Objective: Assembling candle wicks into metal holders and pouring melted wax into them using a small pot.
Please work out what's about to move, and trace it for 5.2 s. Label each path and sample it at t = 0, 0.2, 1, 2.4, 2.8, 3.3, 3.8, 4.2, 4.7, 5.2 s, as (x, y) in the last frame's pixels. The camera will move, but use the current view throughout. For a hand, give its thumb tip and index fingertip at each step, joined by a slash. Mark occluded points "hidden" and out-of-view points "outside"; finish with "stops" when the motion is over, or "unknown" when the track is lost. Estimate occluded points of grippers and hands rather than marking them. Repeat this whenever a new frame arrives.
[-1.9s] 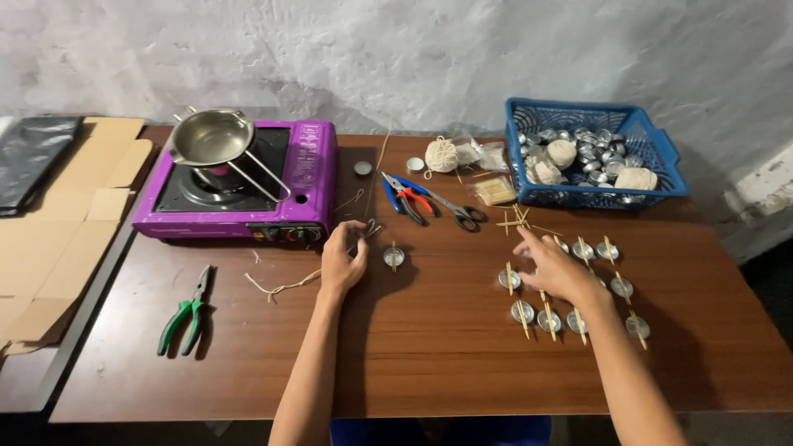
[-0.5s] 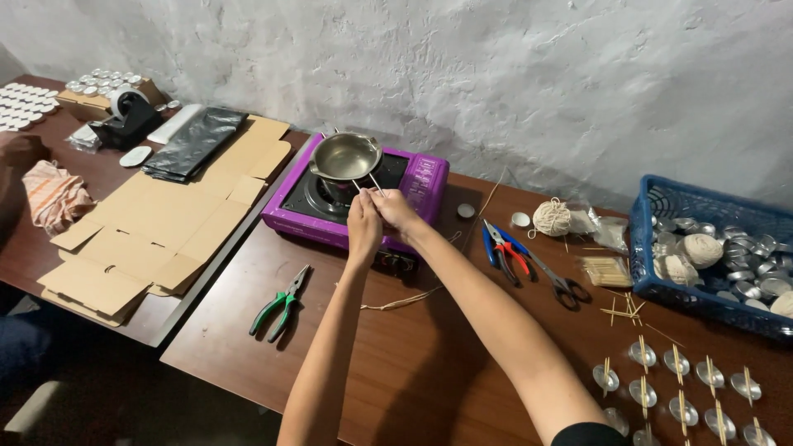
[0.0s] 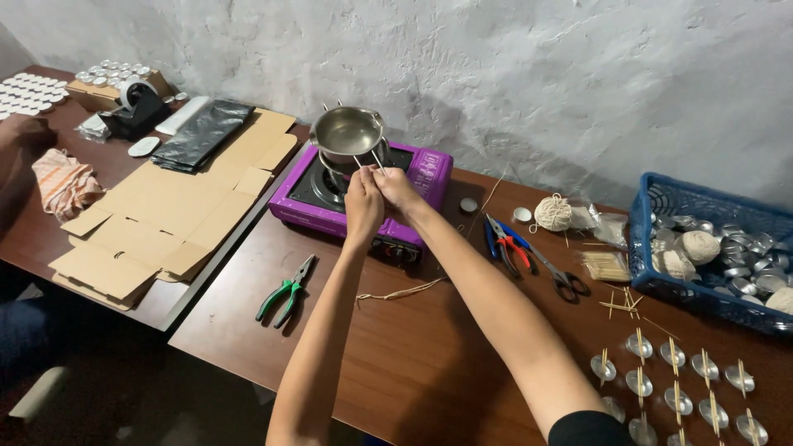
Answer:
small steel pouring pot with wire handle: (347, 134) (348, 117) (478, 168) (554, 299) (552, 302) (544, 298) stops
left hand: (364, 166)/(377, 166) (367, 151)/(380, 152) (512, 217)/(512, 223) (459, 307)/(468, 277) (469, 311)/(476, 275) (477, 312)/(480, 281) stops
right hand: (361, 162)/(364, 176) (369, 155)/(372, 170) (498, 214)/(495, 226) (561, 357)/(559, 370) (557, 359)/(555, 373) (546, 354)/(545, 369) stops

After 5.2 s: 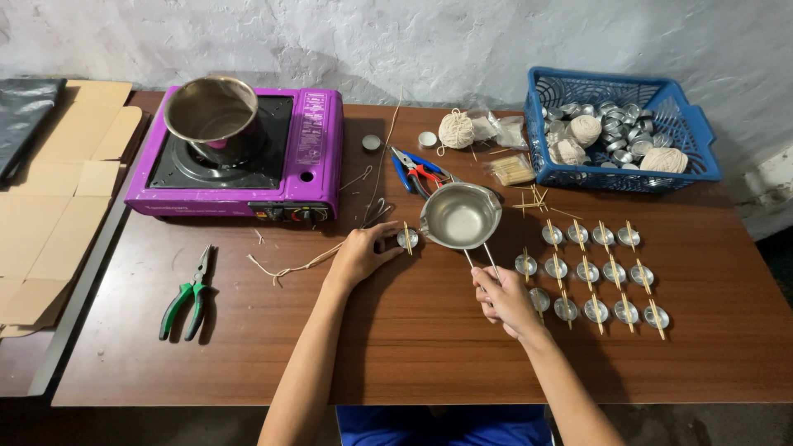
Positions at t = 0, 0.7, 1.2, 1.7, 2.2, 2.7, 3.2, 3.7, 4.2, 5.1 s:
small steel pouring pot with wire handle: (461, 216) (463, 214) (465, 211) (465, 206) (465, 206) (469, 205) (469, 205) (473, 205) (471, 206) (479, 210)
left hand: (404, 254)/(401, 222) (401, 254)/(395, 225) (403, 254)/(396, 226) (401, 252)/(397, 225) (405, 252)/(400, 226) (392, 253)/(382, 235) (497, 306)/(495, 287) (513, 294)/(523, 277) (490, 282)/(477, 273) (515, 282)/(509, 256)
right hand: (475, 270)/(474, 283) (478, 268)/(477, 281) (478, 262)/(478, 274) (473, 254)/(469, 267) (479, 266)/(486, 263) (566, 281)/(562, 253) (546, 286)/(552, 257) (550, 274)/(553, 254) (525, 270)/(529, 244) (554, 260)/(554, 248)

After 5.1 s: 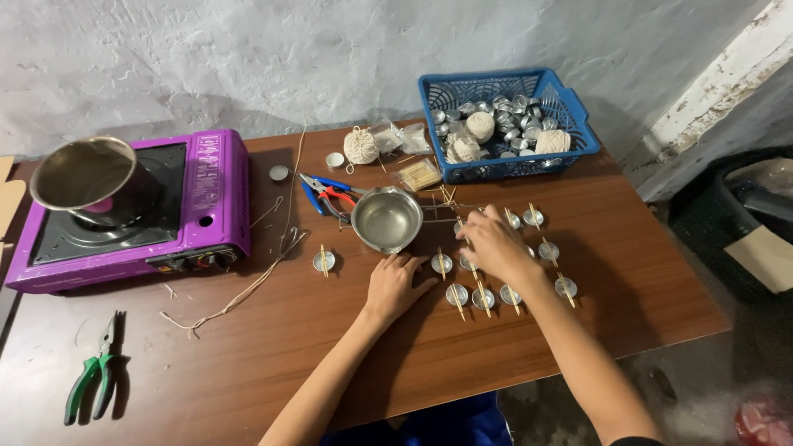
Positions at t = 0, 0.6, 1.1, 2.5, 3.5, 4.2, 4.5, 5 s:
tealight tin with wick sticks: (441, 263) (441, 264) (437, 269) (331, 301) stops
left hand: (433, 283)/(425, 259) (435, 278)/(428, 258) (431, 282)/(427, 264) (327, 315)/(320, 297) (298, 266)/(293, 255) (307, 260)/(296, 256) stops
right hand: (466, 254)/(464, 243) (453, 277)/(452, 259) (445, 282)/(447, 266) (341, 317)/(340, 295) (441, 240)/(444, 221) (416, 266)/(421, 267) (411, 268)/(415, 274) (272, 402)/(257, 352)

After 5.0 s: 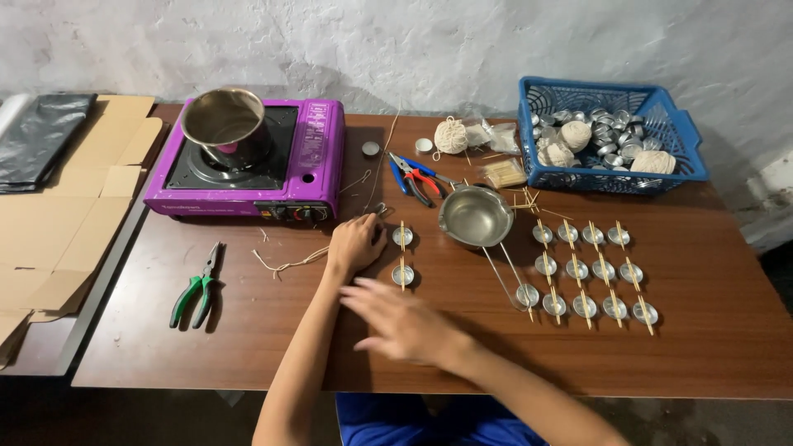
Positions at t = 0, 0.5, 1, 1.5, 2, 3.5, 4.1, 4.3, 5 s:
small steel pouring pot with wire handle: (476, 217) (476, 217) (475, 217) (468, 234) (453, 244) (453, 241) (467, 215) (467, 205) (465, 201)
right hand: (352, 346)/(346, 300) (419, 306)/(434, 306) (486, 262)/(488, 269) (484, 279)/(488, 285) (468, 292)/(472, 297) (473, 288)/(477, 293) (498, 252)/(509, 258) (501, 239)/(509, 236) (519, 224)/(523, 200)

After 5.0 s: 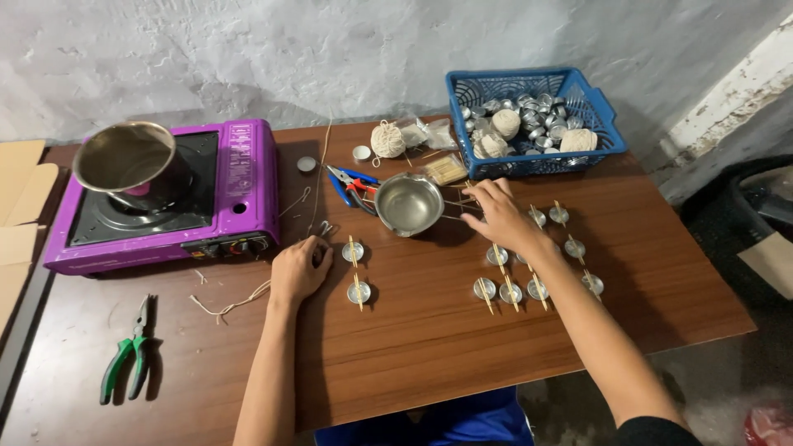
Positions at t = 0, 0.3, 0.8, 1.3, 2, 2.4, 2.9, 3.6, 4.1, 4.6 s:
tealight tin with wick sticks: (484, 289) (484, 289) (484, 289) (484, 289) (486, 289) (464, 294) (375, 326) (366, 332) stops
right hand: (464, 220)/(463, 195) (502, 301)/(489, 261) (494, 321)/(479, 279) (493, 322)/(482, 268) (496, 306)/(490, 282) (475, 312)/(471, 287) (388, 341)/(385, 318) (377, 349)/(375, 321) (455, 230)/(462, 198) (444, 239)/(445, 236)

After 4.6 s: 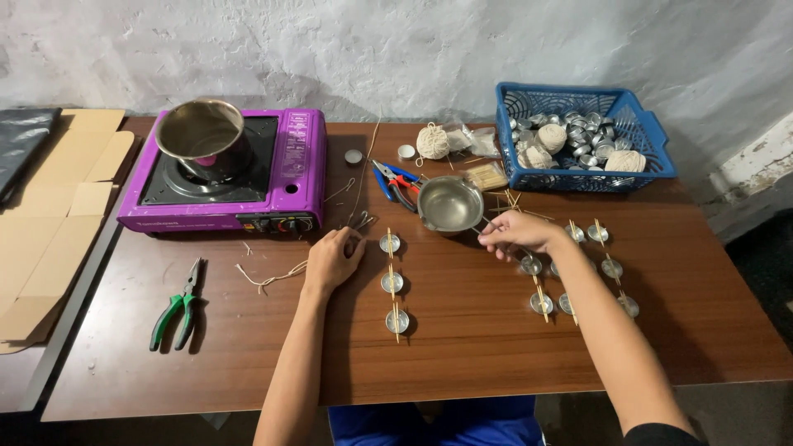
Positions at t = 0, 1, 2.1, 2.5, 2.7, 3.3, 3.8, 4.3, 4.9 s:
left hand: (363, 246)/(358, 240) (381, 298)/(377, 276) (384, 292)/(380, 277) (385, 290)/(380, 275) (386, 289)/(381, 274) (377, 292)/(375, 272) (391, 338)/(384, 312) (394, 329)/(388, 309) (391, 322)/(388, 304)
right hand: (481, 241)/(482, 240) (420, 299)/(416, 281) (404, 292)/(405, 278) (404, 290)/(405, 277) (403, 288)/(405, 276) (413, 287)/(411, 275) (411, 337)/(410, 308) (409, 329)/(408, 309) (408, 322)/(408, 304)

